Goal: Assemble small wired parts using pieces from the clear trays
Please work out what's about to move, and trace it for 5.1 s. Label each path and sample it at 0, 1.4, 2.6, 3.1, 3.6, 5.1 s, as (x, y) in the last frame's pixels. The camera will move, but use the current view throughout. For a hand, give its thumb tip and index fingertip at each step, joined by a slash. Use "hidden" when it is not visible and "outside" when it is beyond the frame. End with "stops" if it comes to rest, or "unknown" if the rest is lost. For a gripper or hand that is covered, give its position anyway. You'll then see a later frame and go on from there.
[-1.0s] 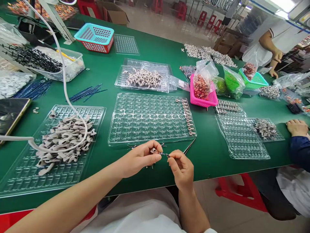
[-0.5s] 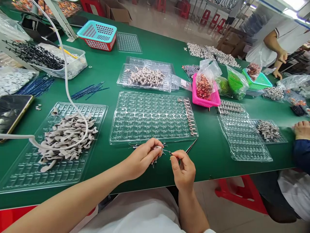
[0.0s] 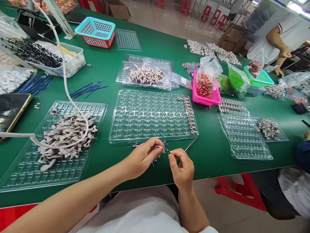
small grey plastic piece: (159, 148) (163, 151) (162, 153) (109, 126) hidden hidden
small dark wired part: (168, 151) (156, 152) (154, 155) hidden hidden hidden
left hand: (161, 148)/(164, 149) (162, 153)/(166, 151) (164, 155)/(167, 151) (110, 131)/(112, 127) (143, 120)/(147, 115) (158, 141)/(160, 140)

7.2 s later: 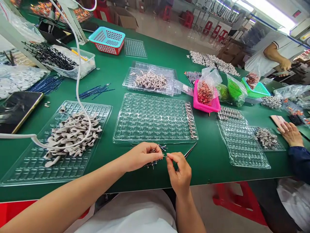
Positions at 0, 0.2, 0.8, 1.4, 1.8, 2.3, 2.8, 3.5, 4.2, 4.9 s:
small grey plastic piece: (156, 151) (156, 151) (155, 153) (157, 147) (160, 147) (161, 148) (161, 149) (162, 154) (164, 158) (166, 159)
small dark wired part: (166, 157) (165, 157) (166, 160) (170, 153) (170, 153) (168, 153) (168, 153) (165, 157) (156, 157) hidden
left hand: (164, 155)/(159, 160) (164, 156)/(158, 160) (165, 158)/(159, 160) (159, 148)/(158, 151) (163, 150)/(165, 148) (164, 152)/(165, 150) (164, 153)/(164, 150) (162, 156)/(164, 155) (165, 160)/(167, 158) (165, 161)/(169, 159)

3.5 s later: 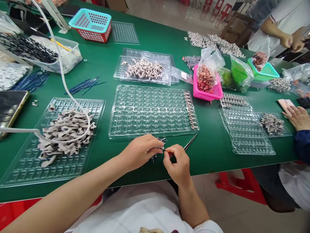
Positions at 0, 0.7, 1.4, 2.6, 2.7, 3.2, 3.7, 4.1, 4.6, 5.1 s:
small grey plastic piece: (161, 148) (163, 151) (165, 152) (151, 108) hidden hidden hidden hidden hidden hidden
small dark wired part: (164, 150) (154, 151) hidden hidden hidden hidden hidden hidden hidden hidden
small grey plastic piece: (194, 127) (194, 127) (194, 127) (194, 127) (194, 127) (191, 129) (188, 130) (184, 132) (165, 152) (154, 138)
left hand: (161, 149)/(163, 148) (164, 154)/(166, 151) (164, 155)/(167, 152) (153, 112)/(155, 108) (177, 116)/(177, 115) (192, 125)/(194, 128) (197, 124)/(196, 124) (182, 130)/(181, 134) (166, 154)/(165, 152) (157, 139)/(156, 141)
right hand: (167, 153)/(166, 154) (168, 155)/(165, 153) (167, 155)/(166, 153) (166, 159)/(162, 156) (165, 160)/(161, 157) (166, 162)/(162, 160) (166, 160)/(162, 158) (177, 152)/(180, 142) (168, 157)/(166, 152) (171, 149)/(168, 149)

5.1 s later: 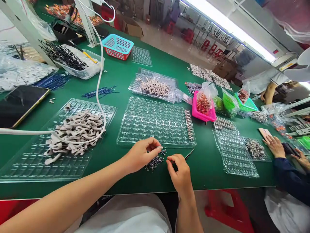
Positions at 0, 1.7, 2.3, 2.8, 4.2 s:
small grey plastic piece: (159, 148) (163, 160) stops
left hand: (162, 149)/(160, 150) (163, 160)/(160, 161) (166, 154)/(160, 160) (166, 155)/(160, 159) (166, 159)/(159, 160)

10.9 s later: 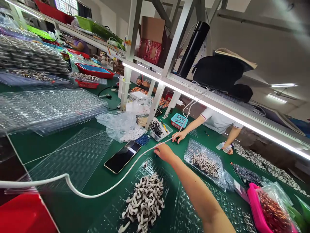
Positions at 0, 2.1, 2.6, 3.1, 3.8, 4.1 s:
right hand: (153, 153)/(154, 149) (186, 132)/(187, 131) (189, 132)/(190, 130) (213, 166)/(211, 166) outside outside

